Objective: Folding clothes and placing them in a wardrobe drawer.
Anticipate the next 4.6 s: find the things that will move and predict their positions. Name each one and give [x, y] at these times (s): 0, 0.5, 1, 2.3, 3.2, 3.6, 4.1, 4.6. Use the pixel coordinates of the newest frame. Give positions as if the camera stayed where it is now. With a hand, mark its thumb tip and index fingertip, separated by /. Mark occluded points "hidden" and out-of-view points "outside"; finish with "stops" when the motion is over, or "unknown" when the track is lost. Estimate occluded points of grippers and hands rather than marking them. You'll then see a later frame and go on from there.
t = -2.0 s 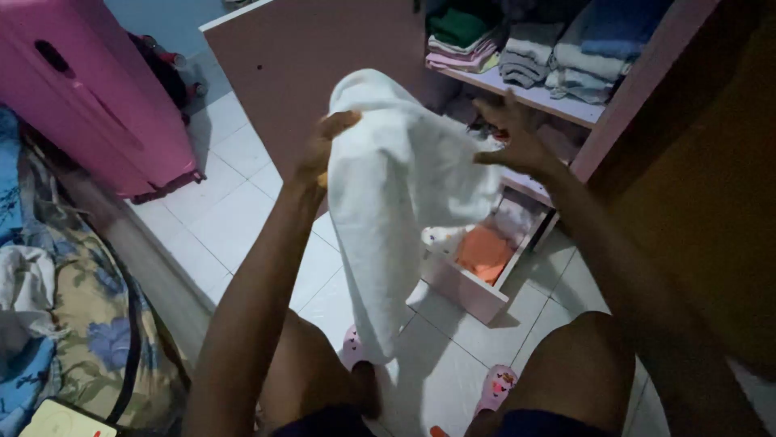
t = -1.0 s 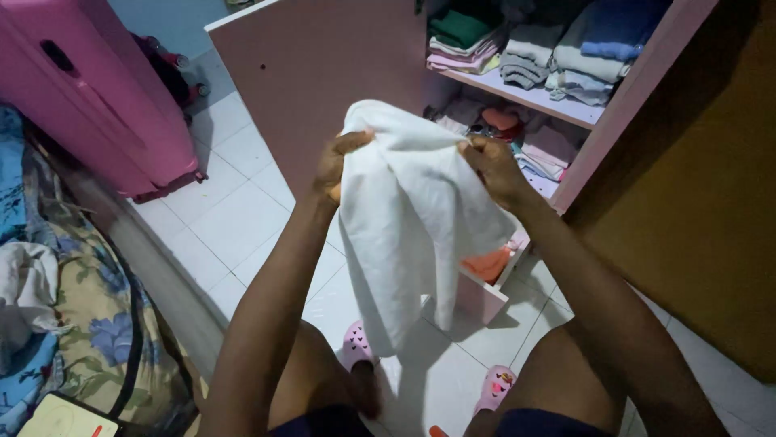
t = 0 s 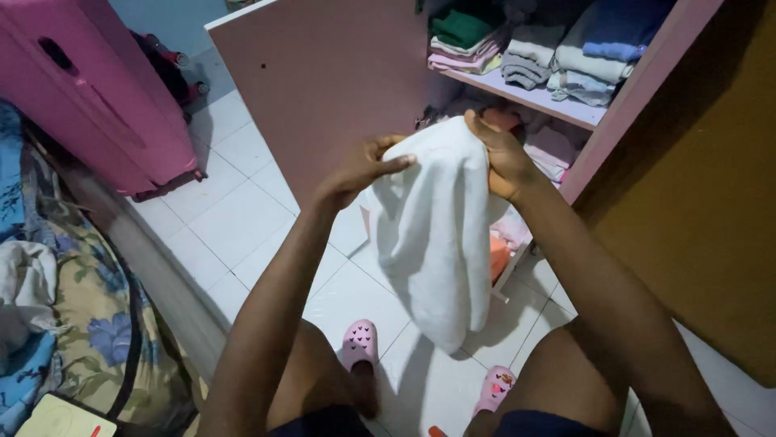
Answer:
white baby blanket with crown print: [434, 225] [421, 225] [413, 230] [392, 208] [365, 209] [392, 232] [424, 256] [441, 238]
left hand: [415, 159]/[409, 148] [417, 175]/[423, 161] [411, 162]/[415, 148] [375, 155]/[355, 133] [355, 158]/[357, 139] [382, 165]/[370, 141] [428, 174]/[442, 146] [373, 159]/[369, 146]
right hand: [473, 113]/[449, 124] [456, 122]/[454, 122] [439, 154]/[437, 129] [495, 233]/[494, 230] [459, 298]/[462, 293] [462, 239]/[463, 219] [426, 203]/[430, 147] [455, 159]/[448, 148]

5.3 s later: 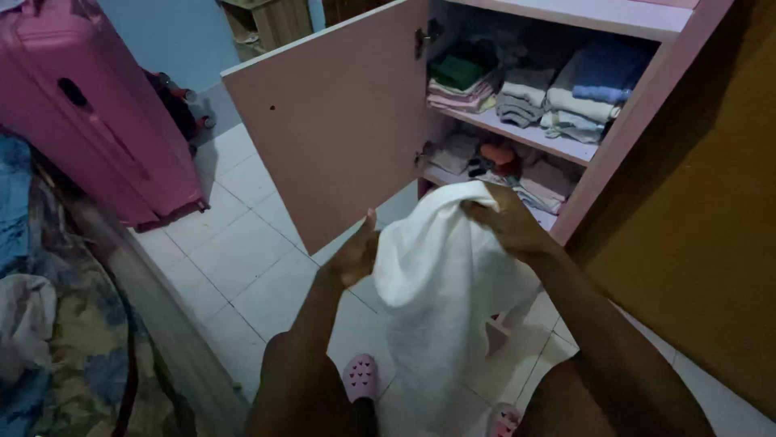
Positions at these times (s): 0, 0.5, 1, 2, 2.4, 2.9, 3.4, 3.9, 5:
white baby blanket with crown print: [446, 285] [441, 275] [408, 272] [427, 262] [418, 271] [397, 238] [369, 205] [361, 206] [405, 227]
left hand: [371, 215]/[407, 227] [387, 220]/[375, 214] [392, 171]/[375, 164] [421, 172]/[428, 141] [412, 156]/[416, 161] [350, 108]/[362, 90] [258, 80]/[268, 85] [223, 92]/[237, 71] [273, 112]/[288, 123]
right hand: [463, 209]/[453, 199] [465, 216]/[459, 206] [449, 263]/[445, 235] [427, 160]/[431, 145] [433, 175]/[434, 154] [450, 253]/[456, 243] [491, 219]/[494, 210] [536, 170]/[535, 172] [566, 126]/[556, 105]

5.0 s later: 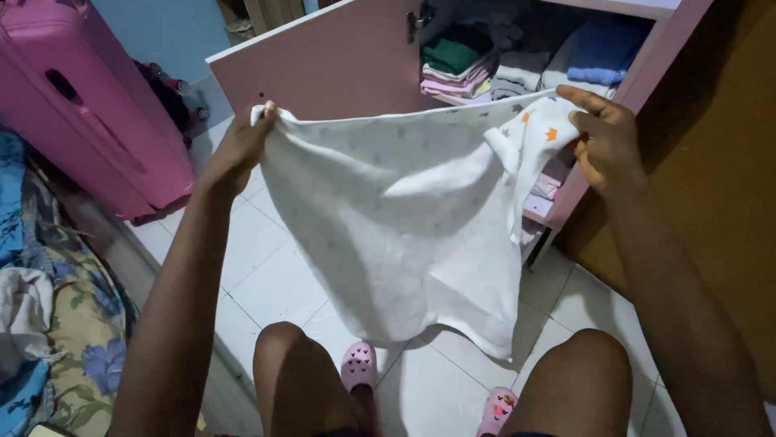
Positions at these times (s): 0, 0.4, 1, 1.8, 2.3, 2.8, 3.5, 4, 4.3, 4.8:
white baby blanket with crown print: [406, 218] [396, 206] [418, 208] [440, 239] [444, 246] [418, 240] [413, 230] [422, 237] [419, 231] [396, 237]
left hand: [271, 103]/[287, 114] [236, 86]/[264, 105] [282, 130]/[279, 131] [377, 110]/[388, 136] [393, 122]/[414, 138] [360, 125]/[381, 138] [343, 136]/[360, 151] [367, 243]/[375, 206] [364, 230]/[357, 183] [339, 195]/[338, 180]
right hand: [569, 115]/[558, 93] [583, 107]/[570, 93] [607, 86]/[600, 62] [487, 128]/[474, 110] [444, 160]/[446, 134] [439, 162]/[444, 153] [436, 150]/[433, 140] [443, 147]/[430, 141] [444, 148]/[430, 142] [468, 143]/[459, 136]

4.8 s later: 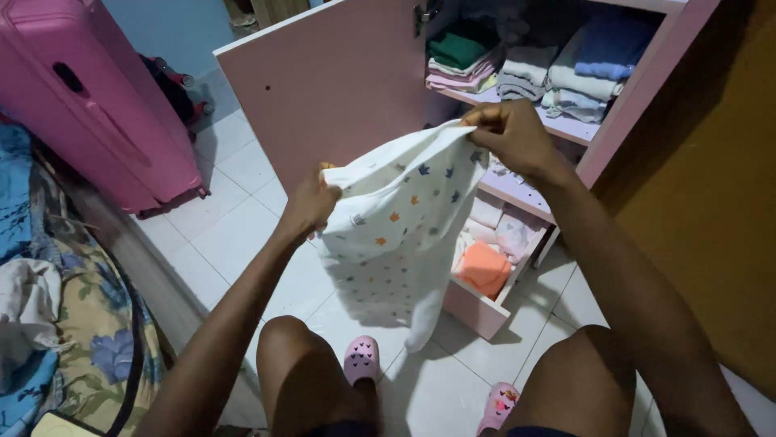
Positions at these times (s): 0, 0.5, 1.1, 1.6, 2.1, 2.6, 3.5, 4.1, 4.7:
white baby blanket with crown print: [394, 231] [385, 236] [389, 216] [361, 205] [347, 205] [363, 194] [395, 200] [381, 206] [388, 220]
left hand: [337, 187]/[336, 173] [320, 159]/[320, 141] [289, 108]/[291, 108] [275, 62]/[285, 65] [289, 65]/[304, 64] [307, 50]/[317, 43] [300, 78]/[297, 97] [343, 79]/[376, 85] [382, 96]/[394, 114]
right hand: [468, 135]/[458, 128] [484, 149]/[479, 144] [488, 152]/[480, 145] [450, 196]/[445, 188] [413, 198]/[410, 182] [453, 186]/[430, 172] [515, 123]/[499, 119] [430, 215]/[424, 201] [413, 213]/[425, 193]

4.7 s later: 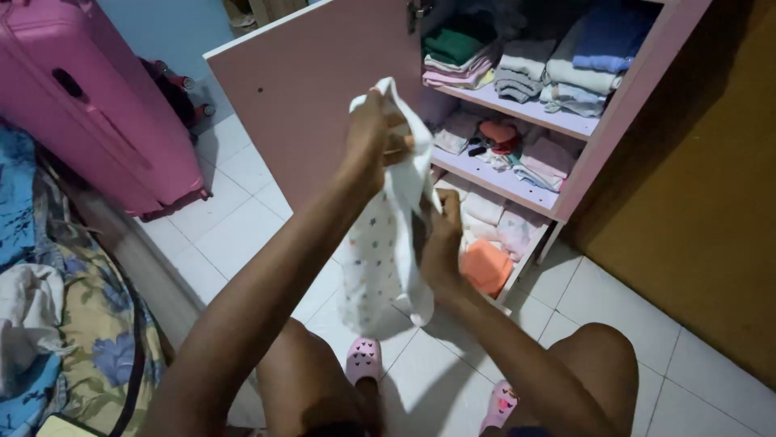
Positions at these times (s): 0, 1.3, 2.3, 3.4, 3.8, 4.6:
white baby blanket with crown print: [386, 218] [417, 219] [402, 212] [406, 224] [399, 231] [415, 241]
left hand: [378, 94]/[391, 112] [392, 147]/[387, 109] [310, 139]/[302, 118] [387, 145]/[391, 141] [389, 146]/[392, 137] [331, 134]/[367, 145]
right hand: [411, 211]/[422, 191] [442, 148]/[428, 112] [496, 102]/[484, 95] [506, 140]/[512, 120] [445, 257]/[444, 223] [455, 233]/[434, 235]

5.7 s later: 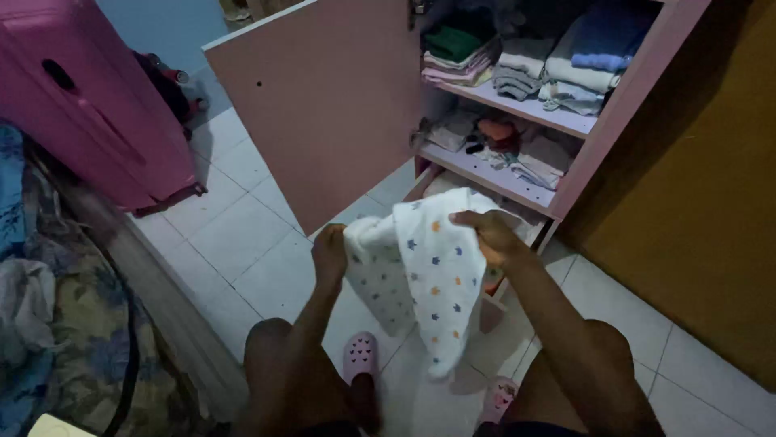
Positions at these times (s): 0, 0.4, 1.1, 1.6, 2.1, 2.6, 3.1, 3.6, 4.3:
white baby blanket with crown print: [424, 267] [432, 268] [405, 262] [407, 242] [407, 253] [409, 254] [412, 252] [406, 260] [403, 246]
left hand: [338, 235]/[344, 230] [370, 246]/[373, 260] [322, 208]/[325, 193] [307, 196]/[322, 198] [319, 179]/[333, 164] [307, 191]/[321, 183] [318, 192]/[322, 184] [327, 212]/[317, 179] [323, 195]/[318, 171]
right hand: [456, 217]/[444, 217] [464, 215]/[455, 215] [485, 208]/[473, 204] [517, 183]/[507, 183] [528, 181]/[498, 181] [499, 208]/[505, 190] [504, 197]/[495, 188] [497, 222]/[487, 188] [493, 216]/[492, 187]

